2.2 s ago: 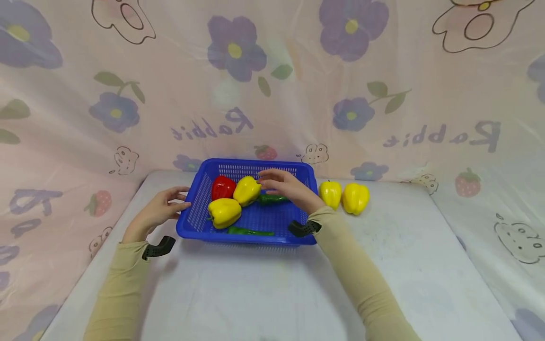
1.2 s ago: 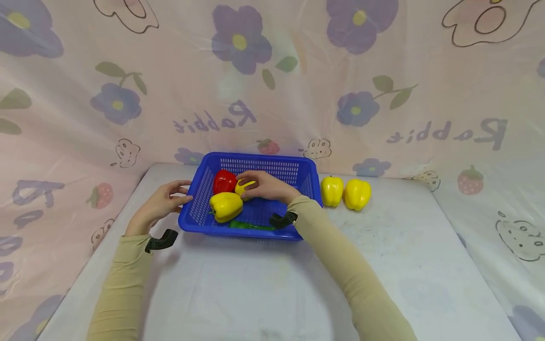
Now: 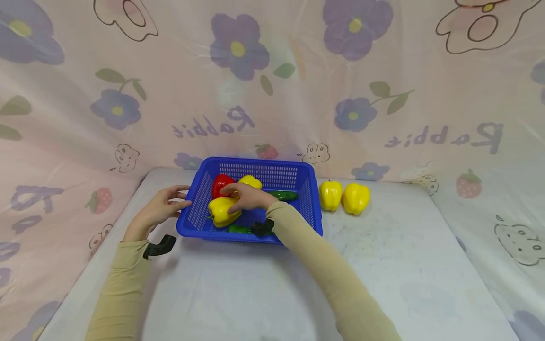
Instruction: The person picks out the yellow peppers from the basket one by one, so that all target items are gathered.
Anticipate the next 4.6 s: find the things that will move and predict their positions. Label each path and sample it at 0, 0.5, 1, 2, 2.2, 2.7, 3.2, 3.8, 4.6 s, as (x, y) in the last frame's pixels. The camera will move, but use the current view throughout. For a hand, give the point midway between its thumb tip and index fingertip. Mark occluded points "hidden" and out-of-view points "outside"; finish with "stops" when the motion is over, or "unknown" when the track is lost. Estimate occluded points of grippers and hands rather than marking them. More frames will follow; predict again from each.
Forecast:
yellow bell pepper: (224, 211) (224, 211) (225, 213) (224, 214) (223, 214) (225, 215) (227, 212) (238, 201) (251, 194)
right hand: (226, 203) (223, 203) (223, 207) (223, 212) (223, 212) (224, 214) (225, 210) (236, 199) (250, 190)

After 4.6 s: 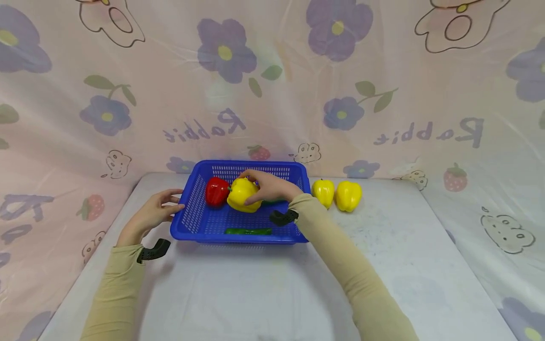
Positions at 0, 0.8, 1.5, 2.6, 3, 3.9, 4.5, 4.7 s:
yellow bell pepper: (244, 195) (266, 189) (287, 184) (314, 189) (325, 196) (335, 217) (329, 224) (328, 225)
right hand: (243, 192) (267, 183) (293, 177) (323, 181) (335, 188) (346, 210) (339, 217) (338, 218)

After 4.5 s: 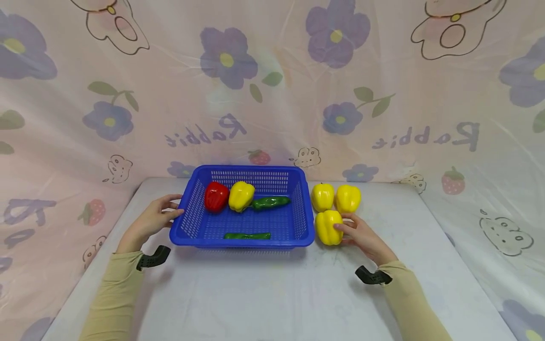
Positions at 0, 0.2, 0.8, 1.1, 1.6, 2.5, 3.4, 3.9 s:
right hand: (340, 221) (339, 222) (343, 222) (344, 222) (349, 222) (345, 199) (303, 186) (278, 186)

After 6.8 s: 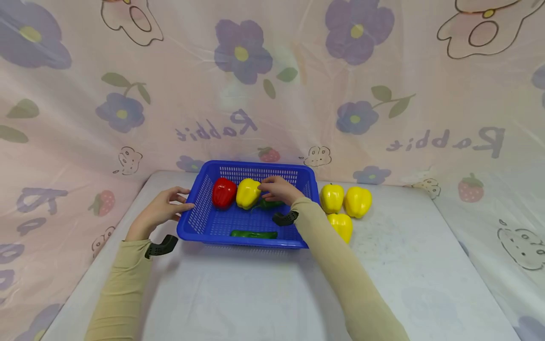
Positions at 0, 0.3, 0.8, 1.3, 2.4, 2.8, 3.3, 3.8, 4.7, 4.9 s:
yellow bell pepper: (249, 193) (249, 193) (248, 193) (246, 196) (246, 198) (246, 198) (246, 199) (246, 198) (255, 190) (258, 187)
right hand: (261, 186) (261, 186) (259, 189) (255, 192) (250, 195) (248, 194) (248, 195) (248, 194) (258, 185) (262, 182)

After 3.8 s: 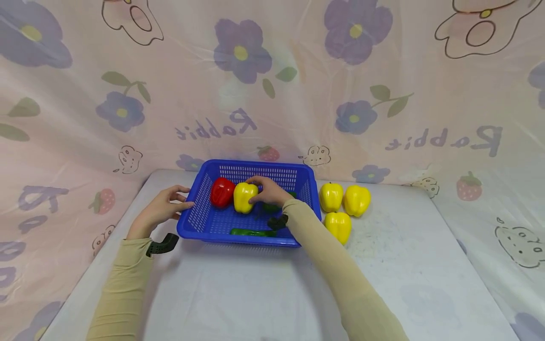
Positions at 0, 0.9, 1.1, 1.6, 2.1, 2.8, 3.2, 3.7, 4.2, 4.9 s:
yellow bell pepper: (245, 197) (254, 189) (257, 186) (269, 182) (284, 186) (318, 187) (334, 192) (355, 204) (365, 220) (370, 228)
right hand: (248, 193) (258, 183) (262, 181) (274, 177) (290, 179) (324, 181) (342, 186) (365, 199) (375, 215) (379, 223)

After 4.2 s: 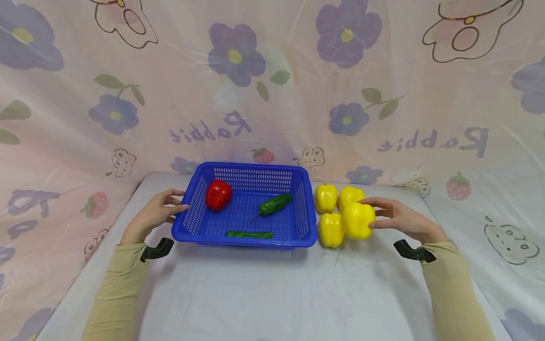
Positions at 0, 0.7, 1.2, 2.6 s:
yellow bell pepper: (359, 221) (363, 228) (362, 232) (358, 230)
right hand: (368, 215) (373, 223) stops

